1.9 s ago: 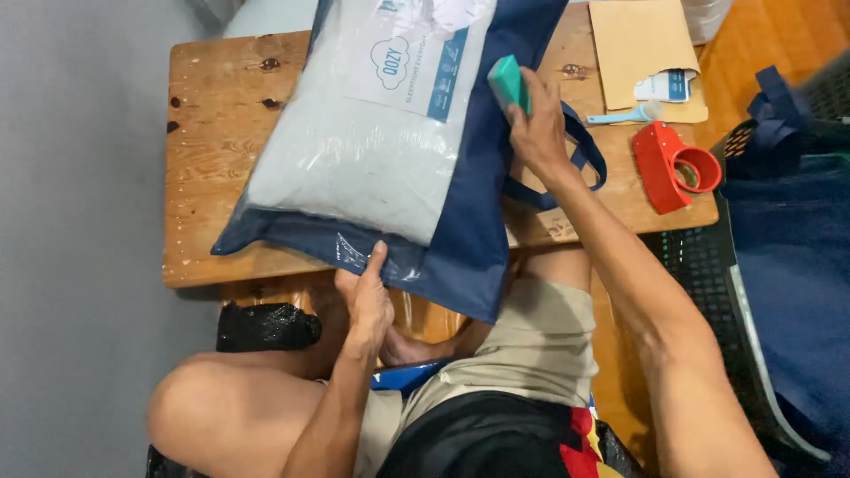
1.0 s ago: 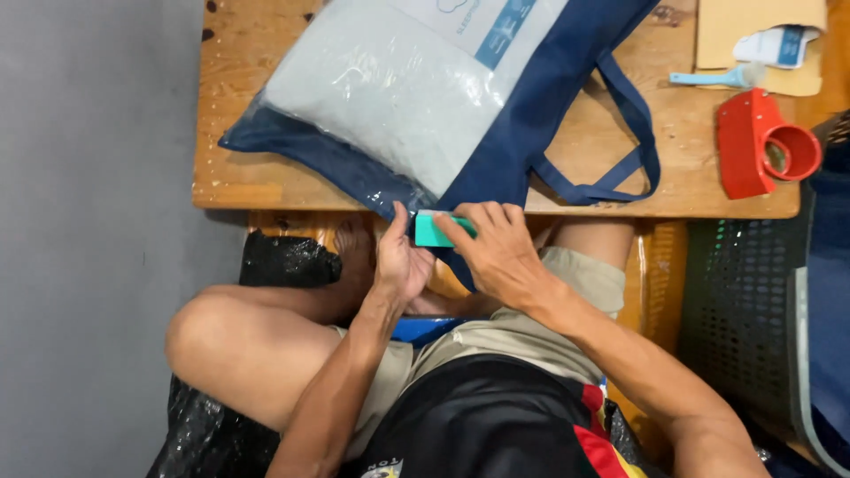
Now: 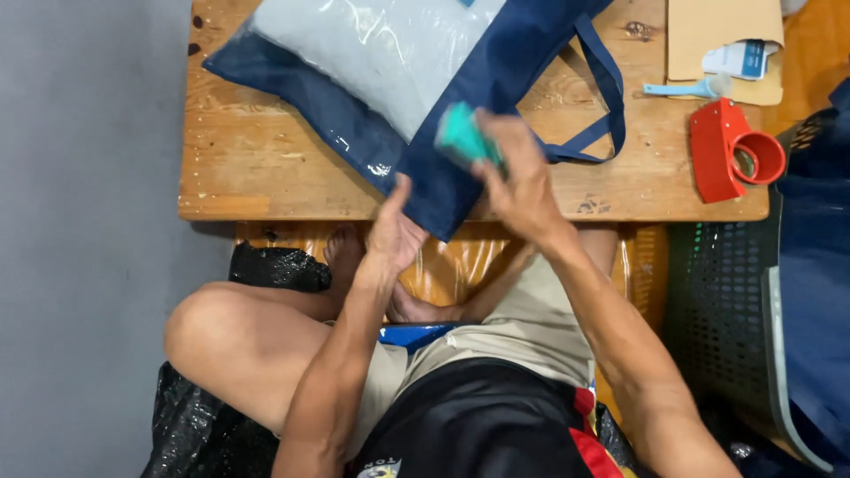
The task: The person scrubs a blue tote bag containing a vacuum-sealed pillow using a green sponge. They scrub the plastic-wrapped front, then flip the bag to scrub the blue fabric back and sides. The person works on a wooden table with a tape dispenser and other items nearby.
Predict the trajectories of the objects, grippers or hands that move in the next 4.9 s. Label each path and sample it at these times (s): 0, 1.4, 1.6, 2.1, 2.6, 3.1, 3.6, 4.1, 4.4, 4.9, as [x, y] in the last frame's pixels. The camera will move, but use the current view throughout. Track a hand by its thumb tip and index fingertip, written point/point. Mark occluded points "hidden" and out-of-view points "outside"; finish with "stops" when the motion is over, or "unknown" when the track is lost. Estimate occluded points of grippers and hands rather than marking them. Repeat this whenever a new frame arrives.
blue tote bag with pillow: [405, 60] [434, 30] [434, 29] [420, 29] [415, 38] [412, 52] [410, 58] [430, 43] [425, 48] [425, 49]
green scrubbing sponge: [467, 137] [418, 159] [512, 84] [478, 94] [619, 14] [645, 17] [586, 40] [424, 34] outside [385, 39]
left hand: [401, 166]/[427, 165] [366, 185]/[368, 185] [352, 185]/[353, 188] [391, 143]/[387, 161] [394, 156]/[385, 158] [393, 176]/[397, 186] [385, 182]/[379, 188] [426, 152]/[373, 112] [408, 139]/[342, 44] [405, 158]/[349, 63]
right hand: [473, 161]/[475, 121] [422, 171]/[425, 143] [499, 110]/[531, 76] [462, 122]/[495, 84] [604, 30]/[643, 10] [629, 35]/[656, 19] [577, 66]/[616, 37] [445, 70]/[433, 29] [526, 15]/outside [390, 132]/[368, 37]

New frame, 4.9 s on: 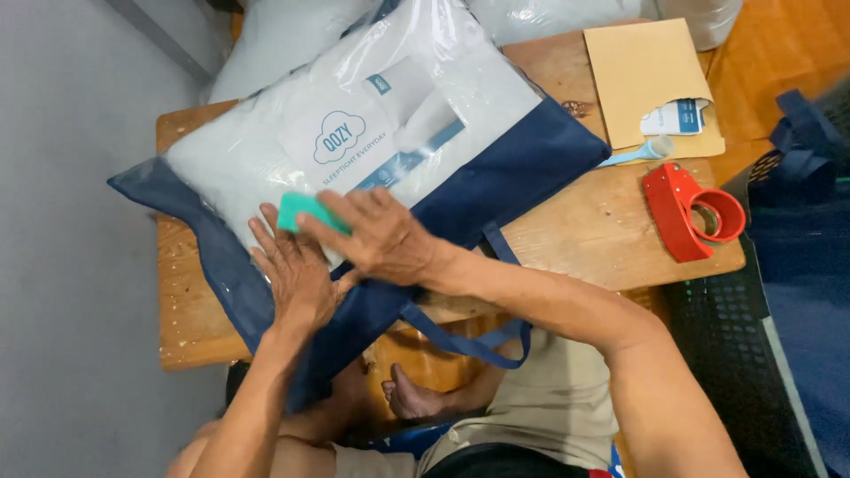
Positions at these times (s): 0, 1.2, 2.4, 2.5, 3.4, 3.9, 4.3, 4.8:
green scrubbing sponge: [309, 215] [460, 6] outside [218, 94] outside [425, 52] [395, 106] [442, 108]
left hand: [366, 279]/[294, 209] [379, 269]/[292, 205] [383, 278]/[306, 217] [382, 278]/[308, 218] [379, 282]/[310, 212] [379, 193]/[323, 141] [368, 193]/[310, 137] [371, 191]/[310, 135]
right hand: [330, 298]/[294, 215] [465, 25]/outside [370, 8]/outside [263, 93]/[225, 96] [473, 11]/[456, 2] [438, 79]/[421, 56] [410, 130]/[390, 102] [450, 142]/[444, 103]

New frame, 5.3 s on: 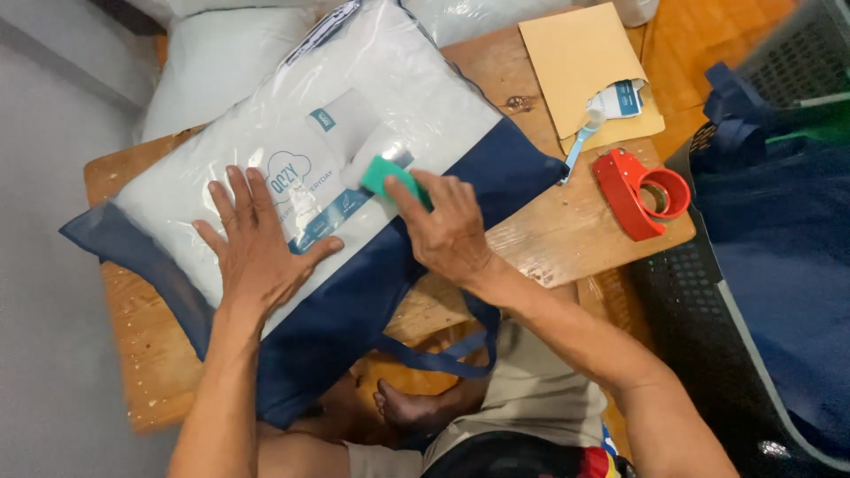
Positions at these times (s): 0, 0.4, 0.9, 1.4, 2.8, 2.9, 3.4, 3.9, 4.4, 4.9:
blue tote bag with pillow: [319, 197] [319, 192] [319, 193] [313, 197] [303, 215] [301, 210] [276, 206] [235, 239] [223, 238] [218, 230]
green scrubbing sponge: [392, 183] [466, 148] [481, 181] [542, 145] [500, 122] [499, 102] [481, 207] [372, 264] [417, 122] [408, 186]
left hand: [343, 239]/[251, 170] [347, 237]/[252, 170] [349, 236]/[254, 170] [340, 234]/[246, 170] [324, 242]/[236, 171] [321, 242]/[232, 170] [257, 256]/[162, 171] [344, 264]/[248, 176] [369, 267]/[273, 181] [372, 270]/[287, 181]
right hand: [405, 208]/[387, 180] [463, 176]/[473, 141] [469, 204]/[498, 158] [530, 144]/[571, 117] [502, 135]/[507, 122] [493, 119]/[510, 89] [484, 221]/[485, 205] [374, 290]/[375, 248] [426, 142]/[425, 99] [419, 197]/[416, 190]

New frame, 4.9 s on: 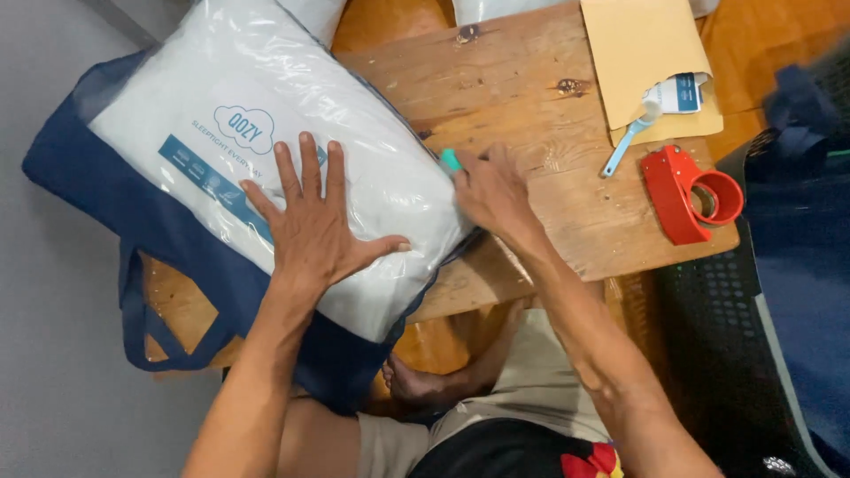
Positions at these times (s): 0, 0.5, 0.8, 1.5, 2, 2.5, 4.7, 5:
blue tote bag with pillow: [259, 186] [278, 179] [287, 179] [277, 187] [282, 180] [280, 177] [320, 201] [321, 196]
green scrubbing sponge: [452, 162] [467, 165] [516, 150] [470, 169] [391, 244] [393, 248] [333, 285] [387, 414]
left hand: [409, 245]/[333, 142] [402, 234]/[317, 127] [400, 235]/[318, 129] [393, 237]/[319, 129] [361, 178]/[311, 116] [370, 182]/[317, 104] [308, 187]/[285, 150] [317, 200]/[296, 158]
right hand: [462, 174]/[458, 166] [461, 186]/[465, 149] [519, 165]/[531, 136] [484, 179]/[456, 158] [395, 265]/[397, 224] [398, 263]/[401, 232] [350, 296]/[322, 279] [391, 421]/[373, 392]

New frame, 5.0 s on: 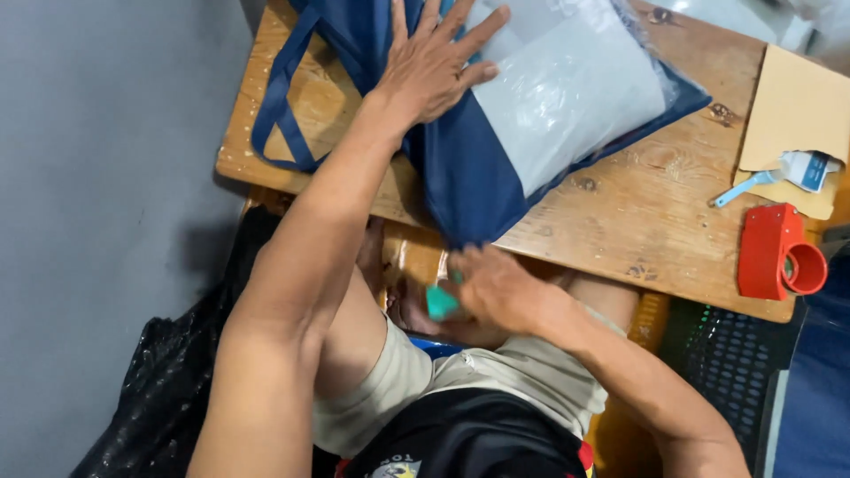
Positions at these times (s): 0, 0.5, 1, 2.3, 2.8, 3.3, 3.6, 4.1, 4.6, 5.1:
blue tote bag with pillow: [498, 66] [491, 71] [477, 80] [507, 97] [505, 86] [502, 74] [500, 67] [494, 39] [507, 21] [495, 23]
green scrubbing sponge: [444, 301] [457, 133] [392, 166] [468, 169] [514, 193] [480, 250] [485, 206] [509, 183] [645, 116] [636, 128]
left hand: [494, 68]/[503, 15] [369, 84]/[324, 97] [357, 107]/[347, 117] [532, 98]/[532, 42] unknown
right hand: [448, 307]/[435, 278] [465, 154]/[456, 101] [426, 161]/[398, 150] [481, 190]/[479, 153] [501, 216]/[521, 182] [477, 270]/[493, 233] [487, 225]/[517, 195] [519, 191]/[543, 170] [619, 143]/[671, 109] [632, 119]/[617, 131]

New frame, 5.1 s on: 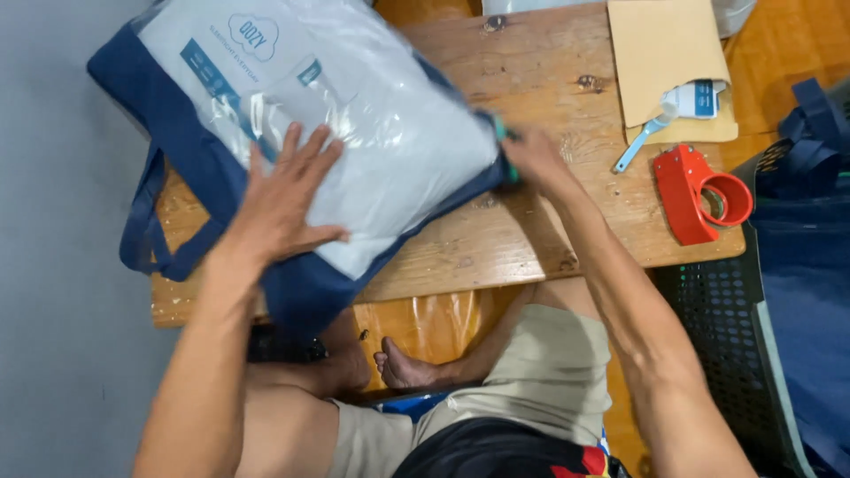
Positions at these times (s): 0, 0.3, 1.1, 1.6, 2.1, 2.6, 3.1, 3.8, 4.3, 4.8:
blue tote bag with pillow: [305, 126] [293, 130] [291, 141] [288, 135] [276, 152] [335, 149] [390, 150] [411, 154] [389, 173] [388, 200]
green scrubbing sponge: [502, 139] [519, 83] [470, 225] [540, 153] [521, 229] [452, 280] [514, 292] [516, 154] [528, 201] [487, 194]
left hand: [345, 238]/[339, 140] [357, 139]/[317, 86] [394, 167]/[367, 93] [389, 167]/[361, 92] [435, 198]/[435, 176] [478, 171]/[502, 145] [206, 193]/[197, 184] [361, 297]/[363, 290] [341, 295]/[289, 292] [391, 160]/[387, 118]
right hand: [493, 135]/[490, 147] [519, 113]/[526, 66] [473, 256]/[465, 214] [522, 170]/[551, 146] [515, 230]/[538, 212] [472, 254]/[448, 249] [524, 280]/[513, 257] [507, 159]/[531, 127] [538, 208]/[548, 178] [492, 225]/[512, 186]

